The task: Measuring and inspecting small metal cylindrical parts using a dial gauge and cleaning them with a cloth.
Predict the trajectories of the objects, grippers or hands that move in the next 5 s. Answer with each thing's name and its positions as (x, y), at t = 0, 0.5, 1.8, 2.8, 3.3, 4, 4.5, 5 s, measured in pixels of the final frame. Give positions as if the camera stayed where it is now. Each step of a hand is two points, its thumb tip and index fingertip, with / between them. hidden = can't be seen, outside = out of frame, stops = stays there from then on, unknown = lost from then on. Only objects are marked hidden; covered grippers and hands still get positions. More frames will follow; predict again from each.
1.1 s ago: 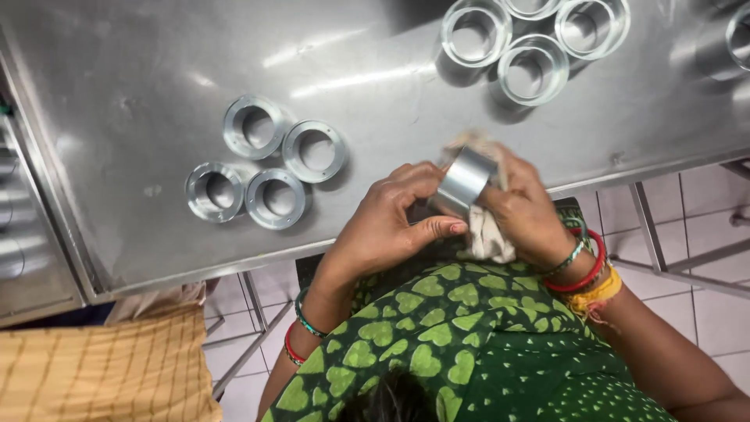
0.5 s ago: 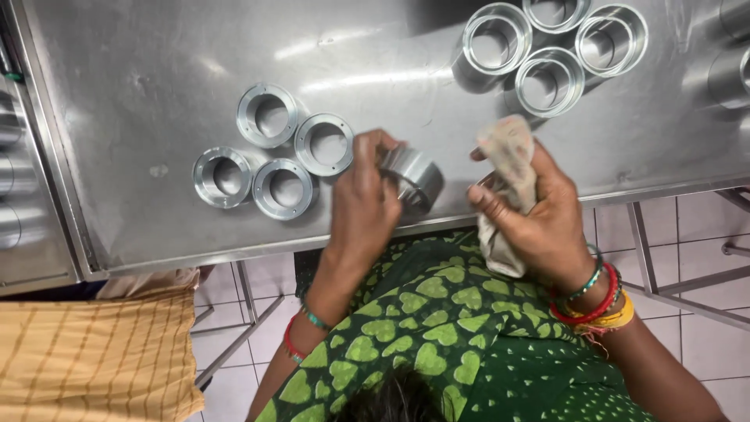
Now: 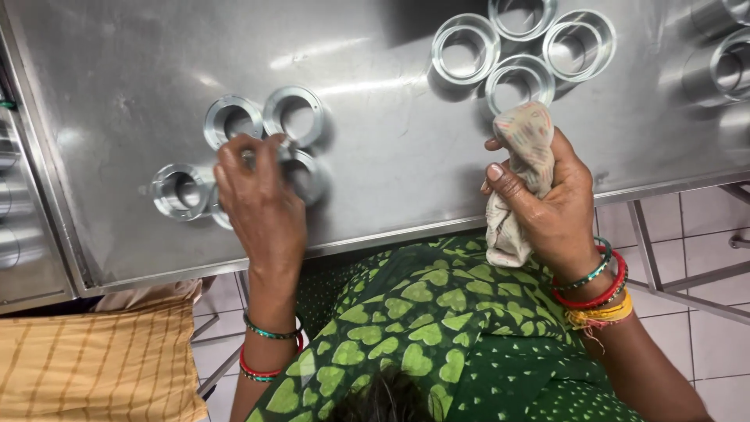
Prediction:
stained beige cloth: (520, 176) (592, 177) (465, 194) (508, 193) (475, 183) (496, 235) (524, 202) (517, 209)
machined metal cylinder: (298, 178) (275, 195) stops
machined metal cylinder: (519, 89) (519, 89) (437, 191) (341, 207) stops
machined metal cylinder: (464, 50) (464, 50) (464, 50) (464, 50) (446, 208) (492, 204) (458, 188) (367, 158)
machined metal cylinder: (237, 203) (228, 235) stops
machined metal cylinder: (182, 191) (177, 226) stops
machined metal cylinder: (234, 124) (228, 143) stops
left hand: (281, 167)/(283, 140) (485, 157)/(511, 126) (446, 231)/(434, 198) (404, 165)/(430, 138) (464, 216)/(459, 194) (487, 253)/(486, 228) (448, 211)/(450, 134) (356, 148)/(372, 121)
right hand: (490, 171)/(504, 125) (567, 169)/(596, 123) (456, 201)/(436, 158) (484, 186)/(495, 142) (493, 204)/(493, 162) (483, 199)/(463, 169) (485, 215)/(506, 160) (490, 203)/(502, 166)

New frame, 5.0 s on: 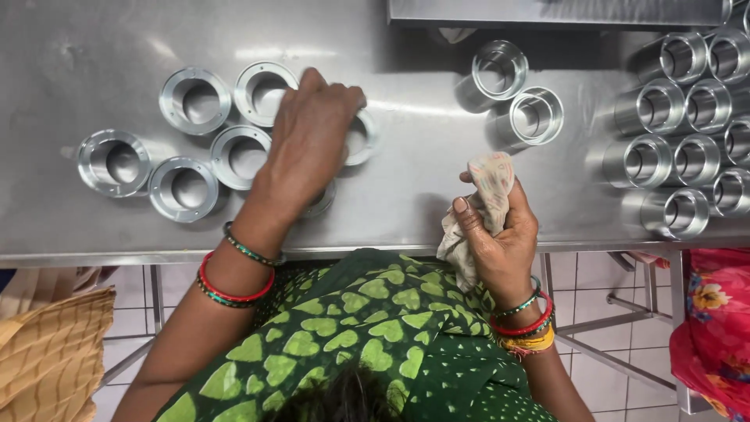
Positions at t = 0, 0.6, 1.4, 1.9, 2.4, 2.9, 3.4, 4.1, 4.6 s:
stained beige cloth: (480, 211) (495, 211) (452, 185) (490, 198) (549, 203) (583, 210) (493, 217) (465, 265) (466, 226)
machined metal cylinder: (349, 135) (327, 142) stops
machined metal cylinder: (498, 71) (427, 144) (439, 210) (434, 177) (409, 191) (366, 196) stops
machined metal cylinder: (533, 117) (533, 117) (533, 117) (533, 117) (533, 117) (533, 117) (481, 231) (454, 243) (396, 213)
left hand: (338, 128)/(359, 104) (424, 168)/(434, 154) (439, 240)/(437, 219) (413, 202)/(427, 138) (411, 172)/(433, 157) (528, 174)/(552, 143) (477, 242)/(479, 222) (457, 269)/(444, 241) (419, 206)/(430, 145)
right hand: (457, 202)/(473, 169) (473, 201)/(489, 174) (459, 211)/(447, 165) (451, 209)/(476, 154) (523, 190)/(545, 153) (557, 194)/(582, 165) (473, 216)/(489, 200) (458, 232)/(437, 206) (424, 236)/(451, 188)

